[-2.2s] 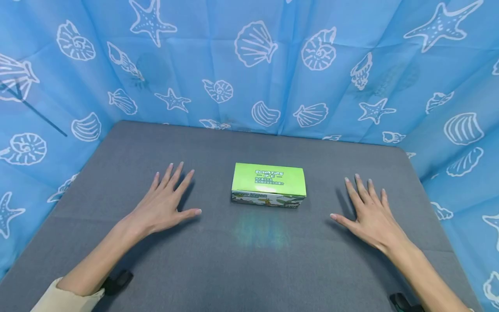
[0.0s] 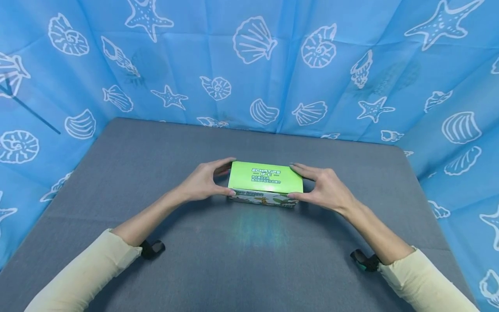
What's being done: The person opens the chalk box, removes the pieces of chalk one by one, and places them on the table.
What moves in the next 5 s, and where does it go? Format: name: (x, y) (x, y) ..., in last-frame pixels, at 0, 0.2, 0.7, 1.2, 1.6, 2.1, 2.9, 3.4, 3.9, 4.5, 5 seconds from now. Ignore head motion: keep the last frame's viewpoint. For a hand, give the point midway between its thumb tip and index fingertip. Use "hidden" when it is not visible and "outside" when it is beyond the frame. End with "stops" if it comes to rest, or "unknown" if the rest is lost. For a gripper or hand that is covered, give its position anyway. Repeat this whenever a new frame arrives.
left hand: (240, 176) (240, 176) (240, 176) (240, 176) (239, 175) (239, 174) (245, 171) (246, 171) (246, 171) (246, 171) (250, 167)
right hand: (295, 181) (295, 180) (297, 176) (303, 173) (310, 173) (312, 166) (307, 166) (303, 172) (302, 174) (302, 174) (298, 174)

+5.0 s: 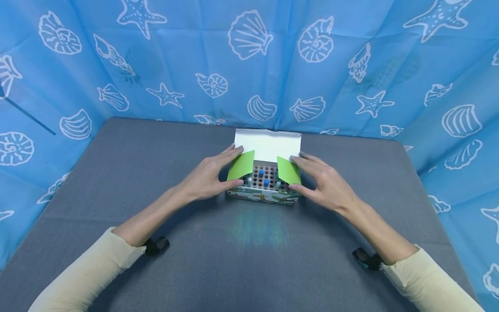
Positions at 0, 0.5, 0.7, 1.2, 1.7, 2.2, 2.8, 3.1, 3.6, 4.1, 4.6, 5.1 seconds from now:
left hand: (248, 165) (248, 161) (246, 159) (239, 157) (231, 157) (226, 159) (224, 165) (225, 167) (231, 169) (235, 174) (237, 169) (241, 170)
right hand: (296, 172) (291, 170) (293, 167) (300, 167) (311, 165) (318, 170) (327, 177) (324, 180) (318, 184) (313, 186) (314, 177) (304, 172)

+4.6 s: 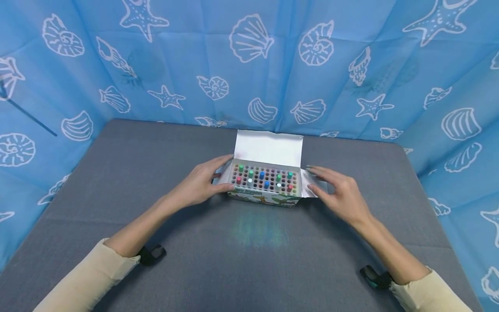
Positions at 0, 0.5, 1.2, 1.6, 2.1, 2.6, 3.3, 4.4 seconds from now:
teal chalk stick: (290, 176) (290, 176) (290, 176) (289, 174) (290, 174) (289, 172) (293, 168) (271, 193)
right hand: (314, 179) (305, 173) (294, 175) (293, 174) (295, 172) (294, 168) (297, 160) (278, 180)

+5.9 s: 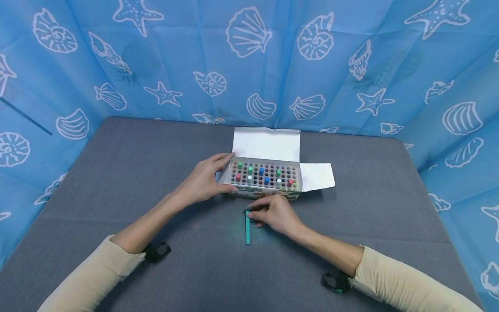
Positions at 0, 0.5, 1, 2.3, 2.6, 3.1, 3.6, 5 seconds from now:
pink-red chalk stick: (291, 183) (291, 183) (291, 183) (291, 183) (291, 183) (291, 183) (291, 182) (294, 170)
right hand: (252, 213) (252, 214) (252, 214) (286, 180) (294, 174) (295, 180) (293, 183) (300, 160)

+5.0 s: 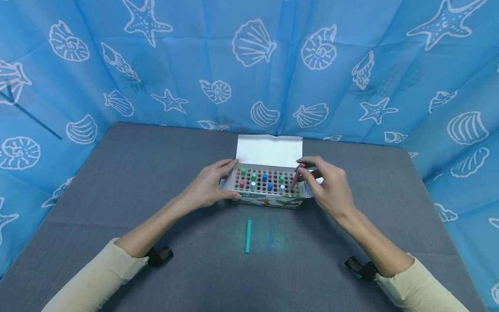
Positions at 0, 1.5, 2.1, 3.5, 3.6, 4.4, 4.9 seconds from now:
pink-red chalk stick: (297, 177) (264, 219) (257, 233) (253, 236) stops
right hand: (303, 167) (268, 205) (262, 217) (263, 219) (265, 217) (286, 191) (291, 179)

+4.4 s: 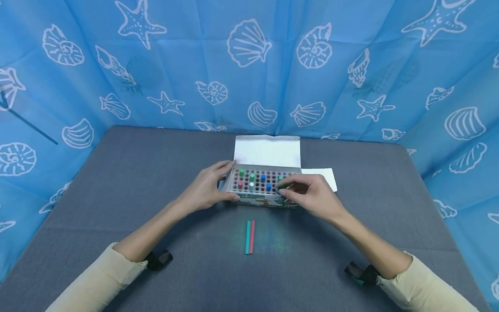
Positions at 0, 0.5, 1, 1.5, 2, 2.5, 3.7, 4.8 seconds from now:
green chalk stick: (281, 179) (281, 179) (281, 179) (281, 179) (281, 180) (281, 177) (285, 172) (273, 208)
right hand: (284, 191) (289, 179) (289, 175) (288, 177) (284, 180) (285, 178) (292, 165) (279, 197)

